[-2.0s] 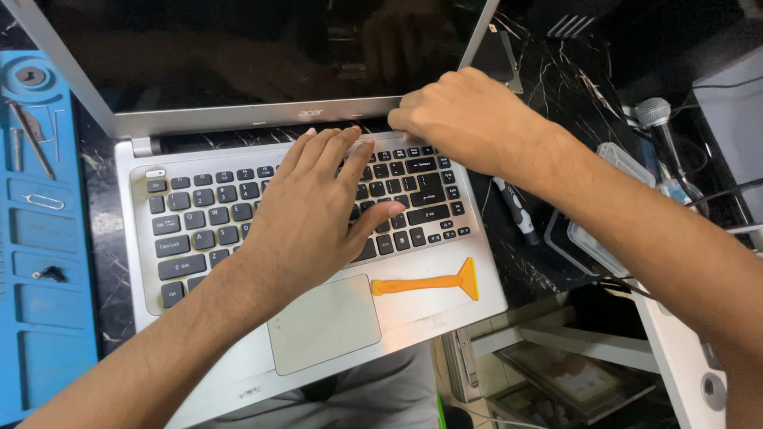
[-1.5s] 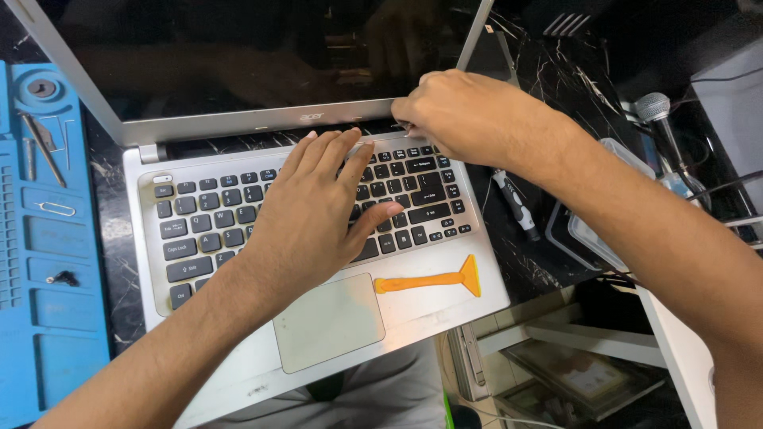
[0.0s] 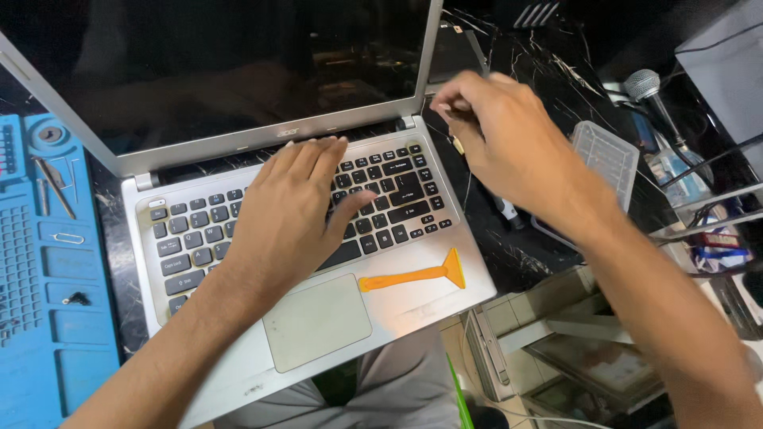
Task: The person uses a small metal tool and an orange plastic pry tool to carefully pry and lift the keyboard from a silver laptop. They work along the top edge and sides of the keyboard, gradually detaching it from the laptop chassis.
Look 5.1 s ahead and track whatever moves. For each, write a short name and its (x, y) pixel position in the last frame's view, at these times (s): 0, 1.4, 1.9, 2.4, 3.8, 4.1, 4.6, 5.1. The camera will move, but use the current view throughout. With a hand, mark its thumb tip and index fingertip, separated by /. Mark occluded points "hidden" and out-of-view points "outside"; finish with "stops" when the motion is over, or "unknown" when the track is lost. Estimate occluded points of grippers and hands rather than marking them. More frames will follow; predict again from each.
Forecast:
orange plastic pry tool: (417, 275) (417, 275) (417, 275) (417, 275) (412, 287) (440, 232) (422, 133) (410, 132)
flat metal pry tool: (459, 107) (430, 182) (432, 182) (468, 167) stops
right hand: (446, 117)/(435, 110) (429, 191)/(423, 168) (426, 186)/(422, 170) (449, 163)/(453, 167) (402, 310)/(408, 283) (451, 237)/(451, 223) (442, 153)/(443, 131) (453, 125)/(439, 131)

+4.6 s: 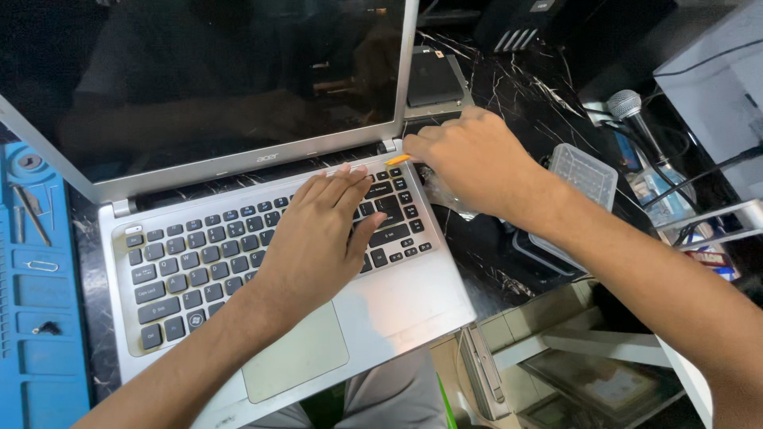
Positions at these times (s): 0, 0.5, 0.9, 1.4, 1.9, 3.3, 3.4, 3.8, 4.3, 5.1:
orange plastic pry tool: (402, 158) (389, 157) (410, 152) (423, 156) hidden (470, 260) stops
flat metal pry tool: (441, 194) (441, 194) (441, 194) (441, 194) (441, 194) (441, 194) (446, 191) (445, 179) (449, 138) (435, 141)
left hand: (384, 214)/(372, 176) (384, 214)/(370, 177) (391, 218)/(371, 177) (429, 264)/(373, 174) (426, 260)/(373, 177) (424, 258)/(377, 174) (425, 258)/(377, 175) (424, 258)/(375, 175) (423, 258)/(375, 174) (429, 267)/(390, 161)
right hand: (423, 178)/(423, 157) (433, 150)/(419, 156) (452, 155)/(438, 149) (427, 161)/(449, 168) (427, 164)/(427, 167) (456, 203)/(466, 187) (444, 201)/(458, 167) (447, 195)/(459, 170) (444, 160)/(459, 114) (419, 147)/(428, 163)

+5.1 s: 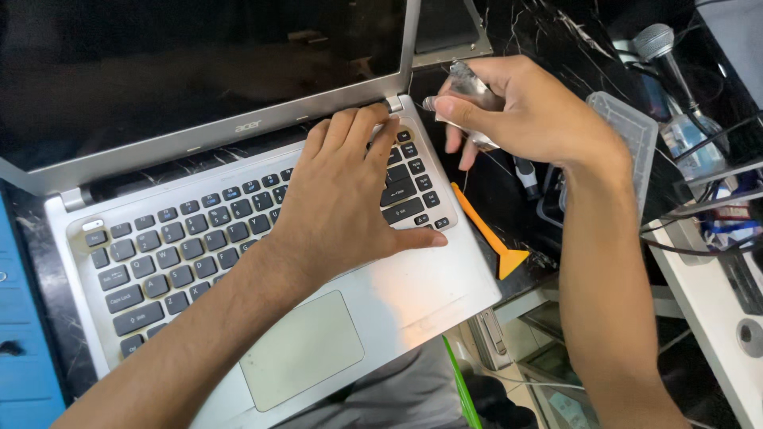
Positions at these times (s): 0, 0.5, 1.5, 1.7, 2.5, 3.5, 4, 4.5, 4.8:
flat metal pry tool: (467, 95) (446, 103) (420, 98) (421, 98) (411, 110) (424, 103) (407, 110) (407, 104) (407, 99)
right hand: (434, 103)/(444, 123) (421, 120)/(438, 129) (416, 116)/(446, 135) (413, 118)/(453, 144) (425, 107)/(449, 145) (419, 117)/(454, 150) (425, 115)/(438, 125) (420, 122)/(415, 123) (409, 107)/(434, 128)

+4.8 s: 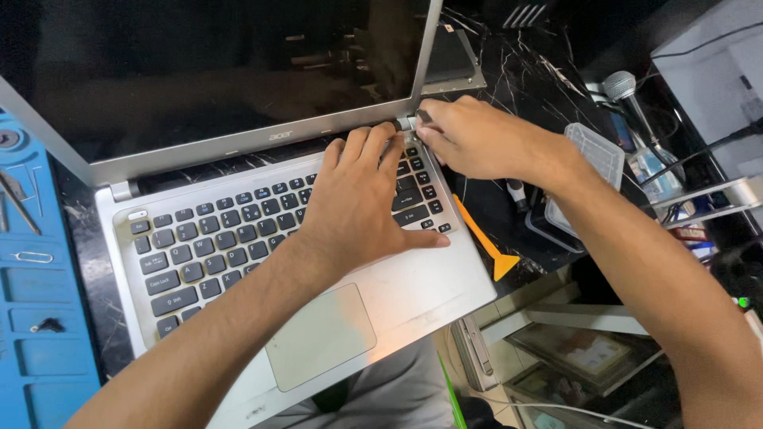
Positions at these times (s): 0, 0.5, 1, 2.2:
flat metal pry tool: (423, 118) (424, 121) (442, 141) (453, 134)
left hand: (451, 242)/(396, 136) (418, 189)/(390, 149) (402, 146)/(403, 145) (406, 143)/(412, 133)
right hand: (418, 128)/(438, 146) (411, 144)/(409, 148) (412, 154)/(407, 155) (420, 144)/(414, 144)

